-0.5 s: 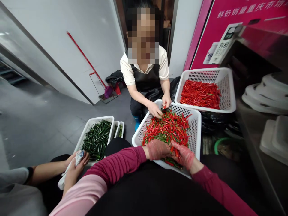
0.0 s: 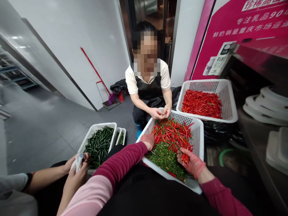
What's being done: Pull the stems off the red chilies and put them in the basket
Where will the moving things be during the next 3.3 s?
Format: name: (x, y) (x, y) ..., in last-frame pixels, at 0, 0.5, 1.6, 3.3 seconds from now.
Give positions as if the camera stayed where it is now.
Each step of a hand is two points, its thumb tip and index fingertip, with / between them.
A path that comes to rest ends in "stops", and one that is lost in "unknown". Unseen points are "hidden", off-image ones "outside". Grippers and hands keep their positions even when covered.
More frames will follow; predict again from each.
handful of red chilies: (185, 158) (183, 160) (175, 163) (180, 164)
left hand: (158, 144)/(154, 142) (157, 139)/(155, 140) (161, 148)/(157, 152) (170, 173)/(167, 171)
right hand: (181, 149)/(181, 150) (178, 151)/(179, 153) (169, 165)/(174, 164) (173, 153)/(174, 156)

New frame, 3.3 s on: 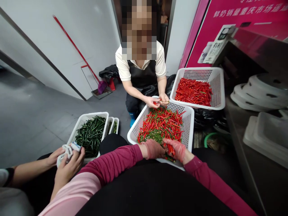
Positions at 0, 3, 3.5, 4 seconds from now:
handful of red chilies: (171, 149) (169, 141) stops
right hand: (164, 139)/(165, 142) (165, 131)/(166, 133) (162, 132)/(163, 134) (164, 134)/(165, 135)

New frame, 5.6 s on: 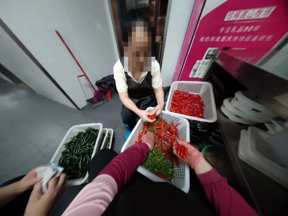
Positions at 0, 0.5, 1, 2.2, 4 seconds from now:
left hand: (152, 137)/(152, 134) (152, 142)/(153, 141) (154, 152)/(154, 152) (167, 155)/(164, 158) (164, 149)/(161, 162)
right hand: (178, 141)/(178, 143) (178, 126)/(178, 125) (154, 166)/(155, 161) (165, 143)/(166, 145) (160, 155)/(162, 155)

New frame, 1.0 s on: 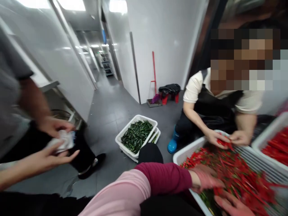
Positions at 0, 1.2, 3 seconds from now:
left hand: (221, 179)/(218, 179) (250, 198)/(239, 197) (243, 187)/(229, 197)
right hand: (215, 194)/(215, 191) (242, 182)/(241, 184) (230, 189)/(232, 192)

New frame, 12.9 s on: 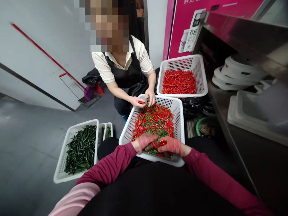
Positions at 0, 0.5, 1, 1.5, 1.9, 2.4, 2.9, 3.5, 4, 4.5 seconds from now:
handful of red chilies: (162, 143) (162, 137) (170, 132) (162, 141) (168, 131) (166, 137) (167, 136) (160, 131) (161, 134) (165, 137)
right hand: (158, 149)/(159, 148) (158, 139)/(158, 137) (163, 125)/(165, 124) (154, 136)/(157, 140) (163, 124)/(164, 126) (161, 128)/(162, 129) (160, 127)/(163, 129) (157, 133)/(156, 130) (156, 136)/(156, 132) (158, 134)/(159, 135)

